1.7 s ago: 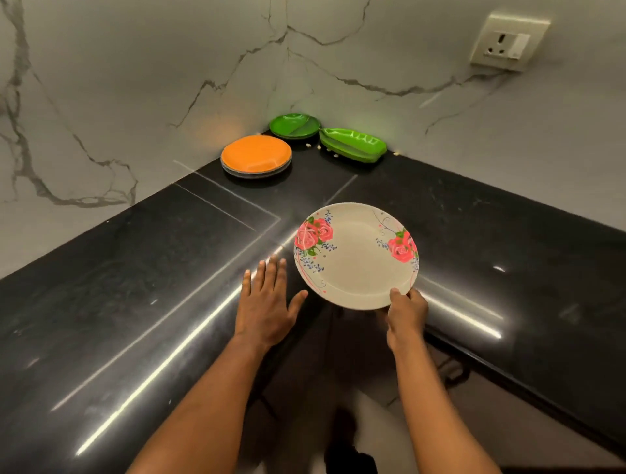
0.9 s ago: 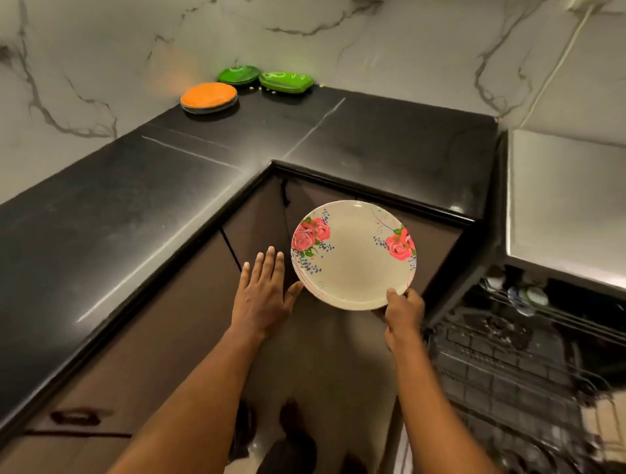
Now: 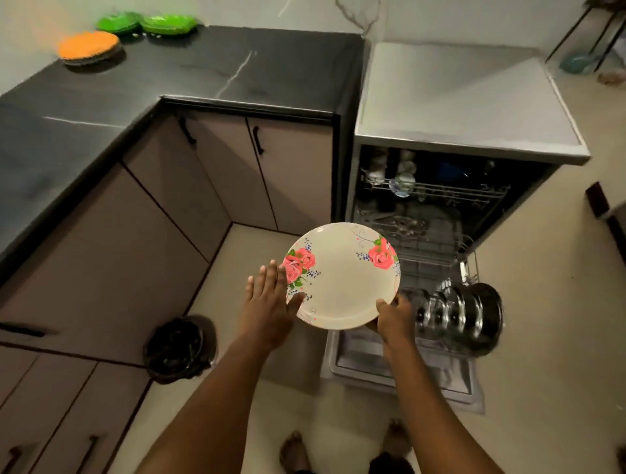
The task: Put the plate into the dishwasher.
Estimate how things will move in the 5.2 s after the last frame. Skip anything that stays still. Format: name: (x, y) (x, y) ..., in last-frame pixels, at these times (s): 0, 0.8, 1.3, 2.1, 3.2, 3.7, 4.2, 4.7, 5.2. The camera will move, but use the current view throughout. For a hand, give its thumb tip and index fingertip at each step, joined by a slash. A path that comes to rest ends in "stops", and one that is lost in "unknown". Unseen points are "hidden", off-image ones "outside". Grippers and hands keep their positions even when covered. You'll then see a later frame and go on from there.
white plate with pink roses: (340, 276) (473, 269) (485, 247) (487, 248) (476, 253) stops
left hand: (307, 293)/(283, 262) (446, 266)/(428, 247) (437, 265)/(431, 248) (426, 264)/(423, 245) (429, 265)/(427, 245) (434, 261)/(433, 243) (441, 254)/(436, 231) (430, 214)/(413, 190) (235, 180)/(211, 147)
right hand: (380, 304)/(381, 292) (510, 273)/(502, 266) (503, 252)/(501, 250) (498, 249)/(498, 245) (491, 249)/(493, 249) (466, 259)/(474, 240) (459, 253)/(465, 232) (436, 207)/(444, 183) (249, 156)/(251, 119)

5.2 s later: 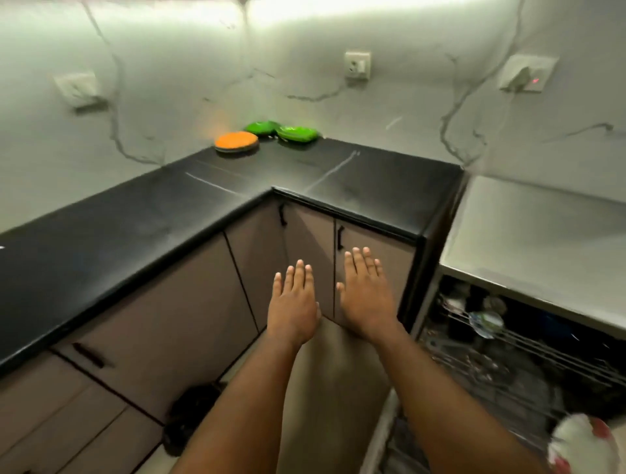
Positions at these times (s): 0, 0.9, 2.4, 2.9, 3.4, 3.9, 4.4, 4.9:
orange plate: (236, 141) (236, 141) (236, 141) (236, 141) (236, 138) (252, 125) (258, 149) (269, 175)
left hand: (312, 293)/(301, 258) (241, 187)/(231, 164) (232, 174)/(221, 159) (231, 173)/(220, 160) (231, 173)/(220, 159) (232, 171)/(220, 156) (235, 159)/(220, 151) (234, 174)/(224, 171)
right hand: (332, 276)/(344, 243) (257, 177)/(261, 152) (238, 145)/(232, 135) (240, 148)/(232, 139) (237, 133)/(234, 132) (263, 124)/(260, 122) (267, 148)/(266, 145) (281, 174)/(277, 170)

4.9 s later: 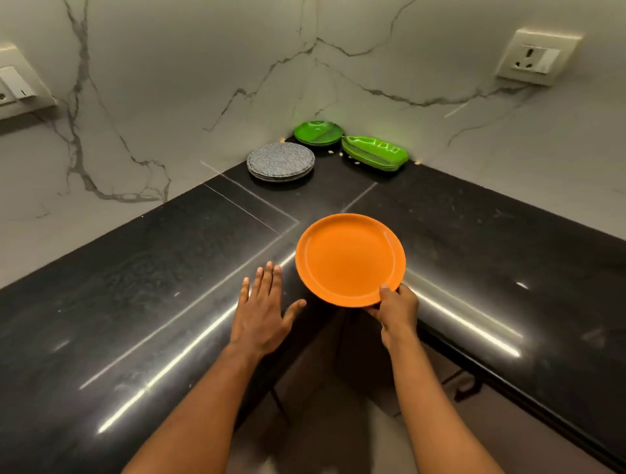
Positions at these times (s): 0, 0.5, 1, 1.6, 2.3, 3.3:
orange plate: (350, 260) (441, 387) outside outside hidden outside
left hand: (303, 303)/(275, 267) outside/(357, 405) outside unknown
right hand: (387, 287)/(382, 281) (505, 447)/(495, 439) outside unknown

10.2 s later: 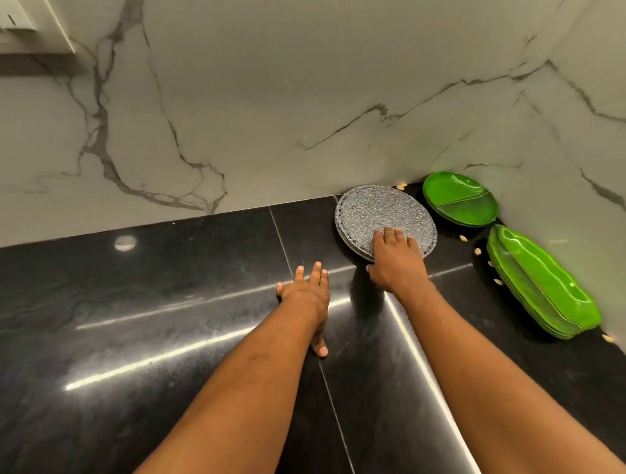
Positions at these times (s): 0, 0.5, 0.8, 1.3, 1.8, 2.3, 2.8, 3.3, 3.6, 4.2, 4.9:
grey speckled plate: (385, 221) (387, 219) (396, 214) (440, 185) (422, 304) (415, 439) outside hidden hidden hidden hidden
left hand: (319, 353)/(321, 267) (320, 353)/(321, 268) (319, 352)/(322, 268) (320, 352)/(324, 268) (335, 361)/(316, 290) outside/(285, 402) outside unknown
right hand: (370, 263)/(380, 228) (384, 245)/(381, 242) (401, 236)/(397, 233) (488, 186)/(488, 190) (460, 356)/(460, 351) outside outside unknown

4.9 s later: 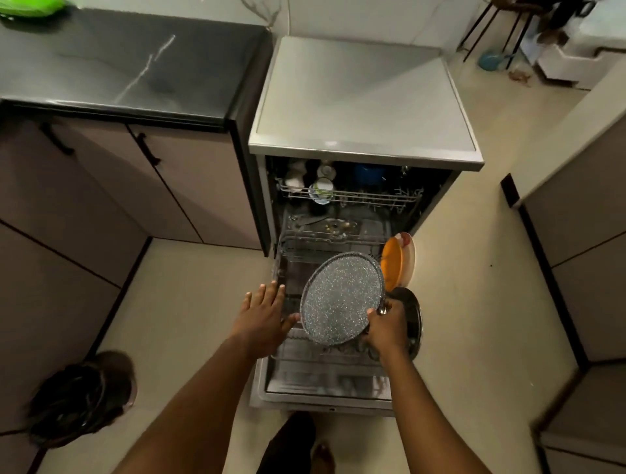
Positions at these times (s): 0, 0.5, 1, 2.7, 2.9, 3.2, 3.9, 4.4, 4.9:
grey speckled plate: (342, 298) (386, 260) stops
left hand: (297, 312)/(279, 281) (340, 276)/(333, 256) (351, 270)/(346, 254) unknown
right hand: (367, 309)/(376, 301) (397, 262)/(405, 257) (398, 263)/(404, 259) (395, 252)/(400, 250) (397, 250)/(402, 246) (400, 250)/(404, 247) (354, 278)/(355, 259) (324, 288)/(327, 256) (211, 255)/(205, 206)

